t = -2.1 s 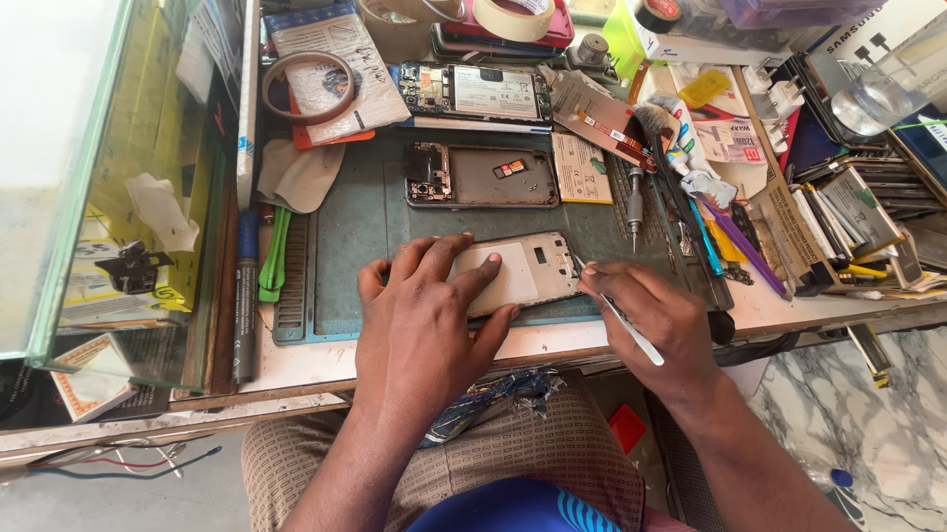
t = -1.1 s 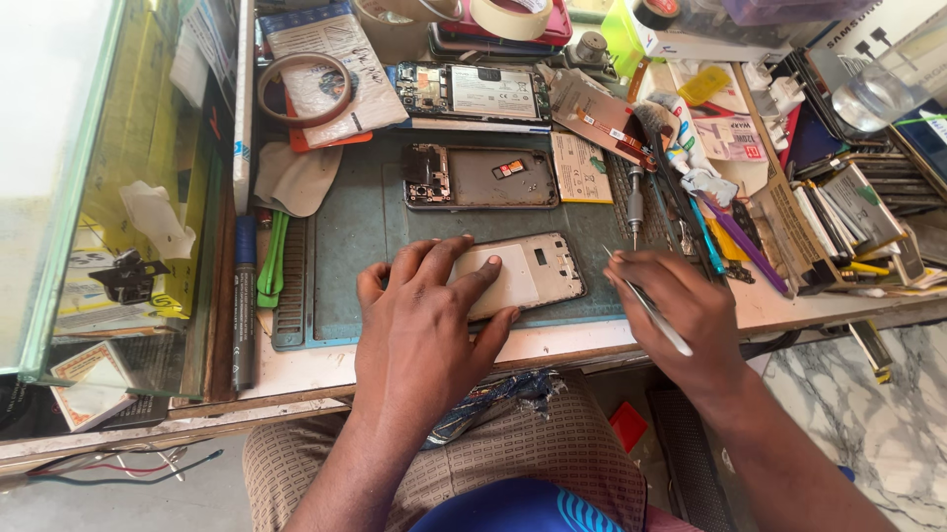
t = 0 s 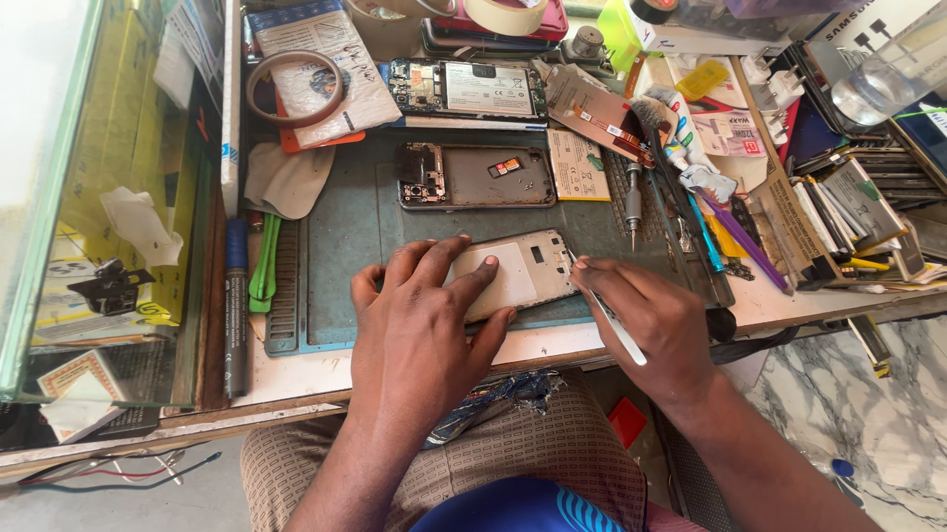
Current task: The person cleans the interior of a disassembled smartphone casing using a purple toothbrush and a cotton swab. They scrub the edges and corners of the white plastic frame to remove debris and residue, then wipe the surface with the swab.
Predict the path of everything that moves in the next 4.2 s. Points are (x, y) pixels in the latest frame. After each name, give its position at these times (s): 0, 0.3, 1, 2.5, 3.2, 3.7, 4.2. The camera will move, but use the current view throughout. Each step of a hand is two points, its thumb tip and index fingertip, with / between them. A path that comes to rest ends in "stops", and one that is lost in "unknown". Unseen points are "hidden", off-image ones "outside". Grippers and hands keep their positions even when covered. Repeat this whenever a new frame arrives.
white smartphone frame: (505, 275) (504, 275) (491, 272) (488, 271) (485, 271) (486, 271) (440, 274)
metal tweezers: (610, 313) (635, 303) (634, 398) (641, 269) (650, 269) stops
left hand: (505, 318)/(482, 269) (505, 317)/(483, 268) (519, 385)/(528, 371) (469, 319)/(419, 239) (471, 322)/(417, 244) (471, 315)/(431, 235) (562, 287)/(554, 282)
right hand: (590, 284)/(580, 265) (592, 281)/(598, 265) (575, 404)/(584, 388) (603, 285)/(600, 273) (610, 278)/(611, 273) stops

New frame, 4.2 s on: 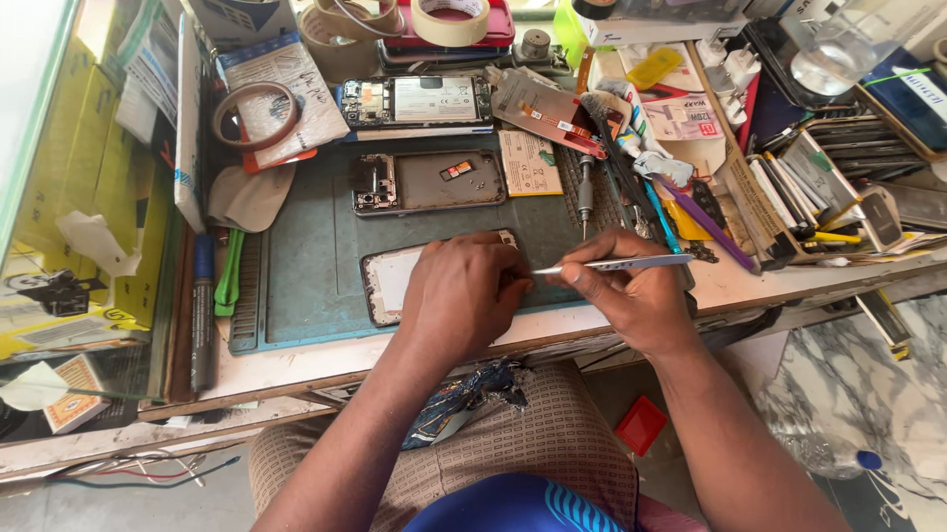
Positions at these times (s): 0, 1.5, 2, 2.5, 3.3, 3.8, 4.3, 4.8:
white smartphone frame: (402, 281) (442, 273) (449, 273) (453, 280) (451, 281) (445, 282) stops
metal tweezers: (614, 265) (551, 277) (624, 286) (613, 311) (525, 325) (480, 344) (478, 349) (478, 352)
left hand: (521, 286)/(514, 282) (383, 294)/(347, 258) (391, 316)/(373, 241) (371, 304)/(381, 247) (366, 336)/(379, 242) (357, 336)/(370, 246) stops
right hand: (570, 274)/(574, 267) (520, 280)/(523, 237) (591, 276)/(582, 245) (571, 312)/(557, 294) (496, 333)/(481, 317) (445, 354)/(422, 336) (448, 362)/(425, 337) (445, 366)/(427, 342)

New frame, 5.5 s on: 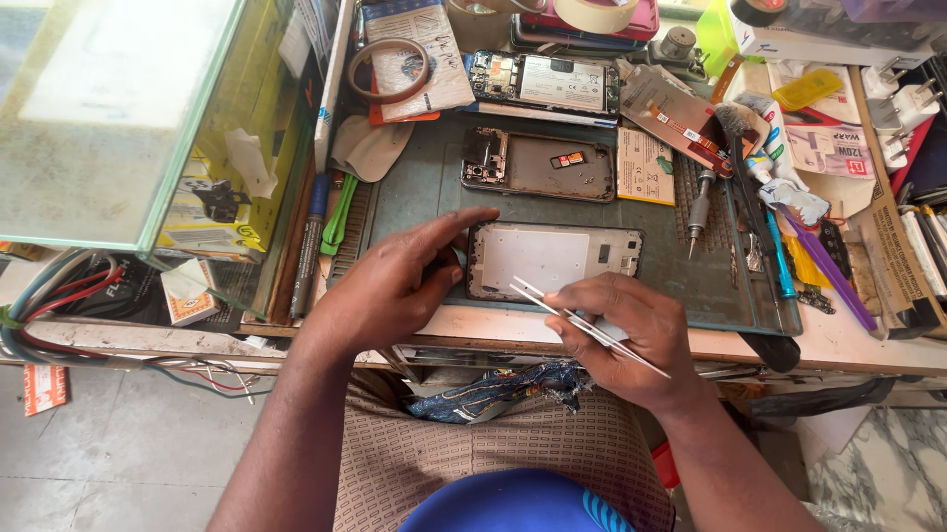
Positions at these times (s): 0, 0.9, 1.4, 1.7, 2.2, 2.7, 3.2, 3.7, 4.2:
white smartphone frame: (552, 260) (524, 252) (516, 241) (518, 239) (516, 241) (546, 250) (556, 248) stops
metal tweezers: (592, 330) (578, 268) (555, 270) (554, 272) (555, 274) (671, 225) (710, 251) stops
left hand: (455, 275)/(492, 205) (437, 240)/(456, 218) (457, 259)/(465, 225) (459, 260)/(463, 225) (457, 259)/(461, 225) (467, 254)/(477, 217) (464, 252)/(473, 208) stops
right hand: (549, 328)/(556, 305) (532, 263)/(522, 254) (500, 276)/(503, 267) (499, 275)/(502, 267) (496, 275)/(504, 271) (640, 258)/(613, 279) (738, 215)/(749, 199) (762, 276)/(767, 262) (752, 242)/(764, 240)

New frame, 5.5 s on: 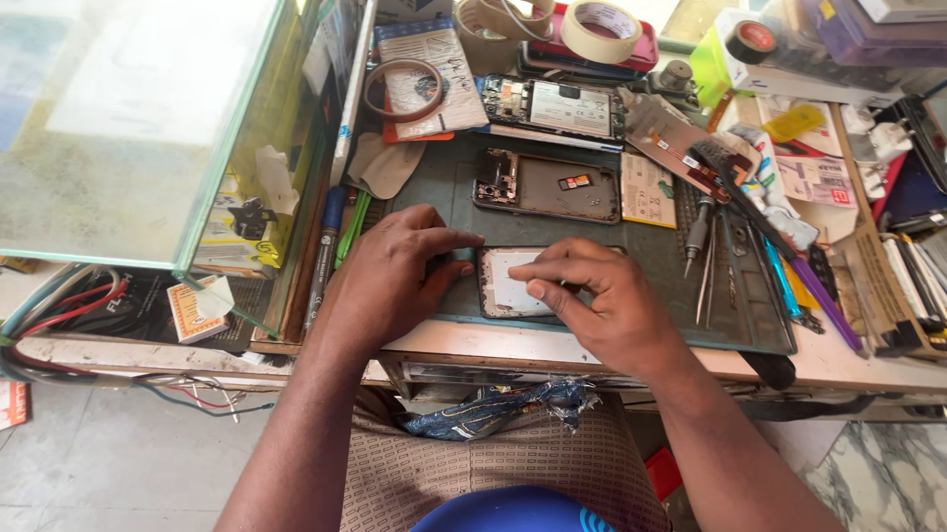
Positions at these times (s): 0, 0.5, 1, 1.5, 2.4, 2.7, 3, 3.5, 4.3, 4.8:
white smartphone frame: (518, 281) (521, 268) (526, 267) (551, 260) (555, 260) (533, 265) (540, 261) (564, 260) (540, 279) (567, 285)
small metal blade: (559, 285) (527, 291) (528, 301) (532, 315) (532, 315) (533, 309) (530, 312) (521, 310) (574, 284) (606, 272)
left hand: (462, 268)/(476, 243) (468, 274)/(476, 246) (472, 277)/(478, 246) (477, 278)/(478, 249) (476, 276)/(477, 249) (476, 277)/(478, 249) (475, 276)/(476, 250) (474, 277)/(480, 247) (493, 329)/(483, 239) (489, 310)/(497, 231)
right hand: (531, 291)/(517, 271) (508, 302)/(510, 288) (507, 306)/(504, 292) (511, 314)/(503, 305) (511, 315)/(501, 305) (511, 311)/(504, 301) (510, 314)/(502, 305) (525, 309)/(502, 301) (567, 290)/(557, 282) (595, 279)/(591, 273)

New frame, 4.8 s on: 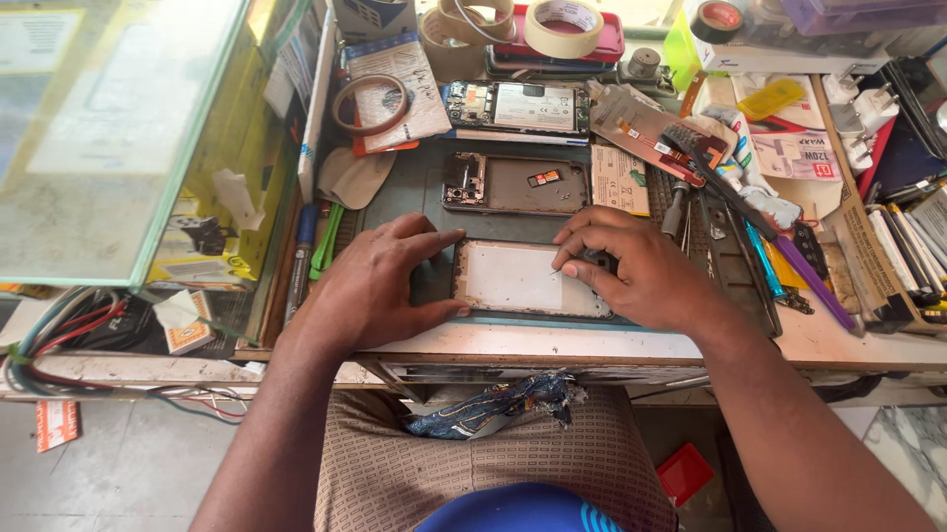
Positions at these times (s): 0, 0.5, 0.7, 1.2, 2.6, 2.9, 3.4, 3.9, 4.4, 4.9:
white smartphone frame: (533, 279) (507, 278) (518, 279) (548, 266) (533, 320) stops
small metal blade: (574, 265) (538, 277) (554, 259) (578, 235) (516, 239) (515, 241) (514, 241) (512, 243) (512, 249) (516, 260)
left hand: (457, 309)/(461, 233) (451, 305)/(455, 240) (457, 325)/(451, 239) (464, 261)/(477, 189) (555, 400)/(496, 295) (555, 401)/(479, 274) stops
right hand: (563, 272)/(560, 267) (530, 288)/(521, 279) (539, 269)/(536, 262) (571, 250)/(563, 243) (496, 241)/(501, 233) (496, 244)/(501, 235) (493, 242)/(500, 235) (495, 243)/(502, 236) (499, 251)/(502, 241) (501, 262)/(502, 250)

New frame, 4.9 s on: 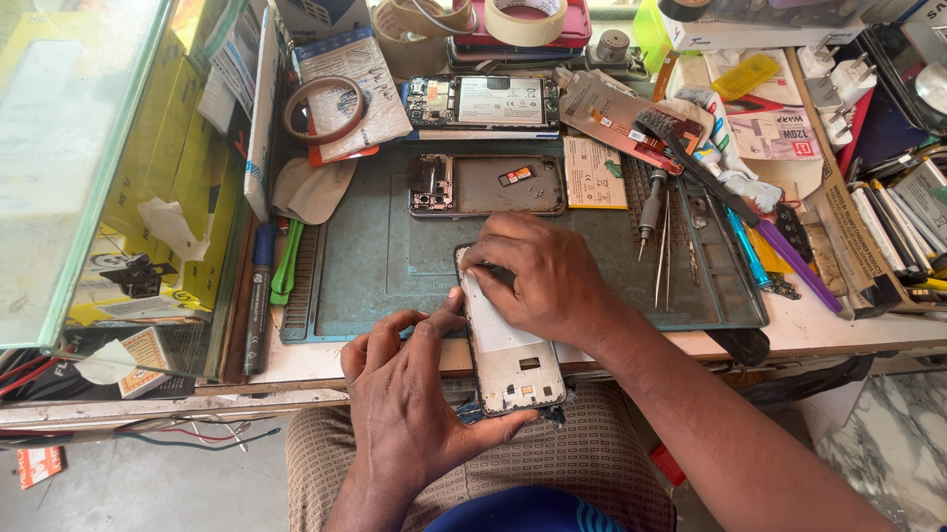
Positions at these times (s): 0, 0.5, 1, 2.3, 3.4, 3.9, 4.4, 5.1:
white smartphone frame: (509, 337) (509, 338) (503, 343) (497, 337) (488, 314) (491, 316) stops
small metal blade: (490, 272) (495, 281) (497, 306) (498, 315) (496, 346) (498, 376) (500, 398) hidden
left hand: (535, 427)/(446, 291) (536, 425)/(439, 298) (538, 427)/(437, 290) (487, 463)/(444, 282) (483, 456)/(452, 290) (481, 457)/(450, 294) stops
right hand: (474, 275)/(475, 262) (478, 286)/(474, 272) (481, 309)/(476, 292) (486, 323)/(484, 309) (485, 353)/(481, 343) (491, 380)/(482, 370) (499, 396)/(489, 387) (514, 407)/(492, 406)

